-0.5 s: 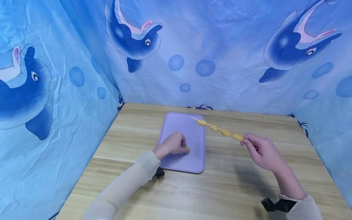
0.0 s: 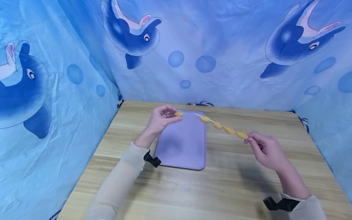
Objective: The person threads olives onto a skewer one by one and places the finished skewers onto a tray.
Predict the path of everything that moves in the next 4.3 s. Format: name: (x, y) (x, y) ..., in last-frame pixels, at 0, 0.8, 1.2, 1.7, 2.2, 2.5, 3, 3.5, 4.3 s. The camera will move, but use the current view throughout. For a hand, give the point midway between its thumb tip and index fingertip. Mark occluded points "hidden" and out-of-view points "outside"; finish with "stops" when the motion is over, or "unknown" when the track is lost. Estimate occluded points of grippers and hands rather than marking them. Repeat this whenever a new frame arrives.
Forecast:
wooden skewer with yellow olives: (223, 128) (219, 127) (218, 127) (216, 127) (215, 127) (213, 126) (210, 126) (203, 129) (188, 143)
yellow olive: (179, 114) (181, 112) (180, 112) (181, 112) (184, 113) (183, 113) (182, 114) (183, 108) (189, 118)
left hand: (176, 116) (178, 112) (178, 113) (179, 113) (181, 115) (181, 115) (179, 115) (182, 108) (187, 116)
right hand: (244, 141) (239, 139) (239, 140) (237, 140) (235, 141) (232, 140) (231, 138) (220, 150) (183, 160)

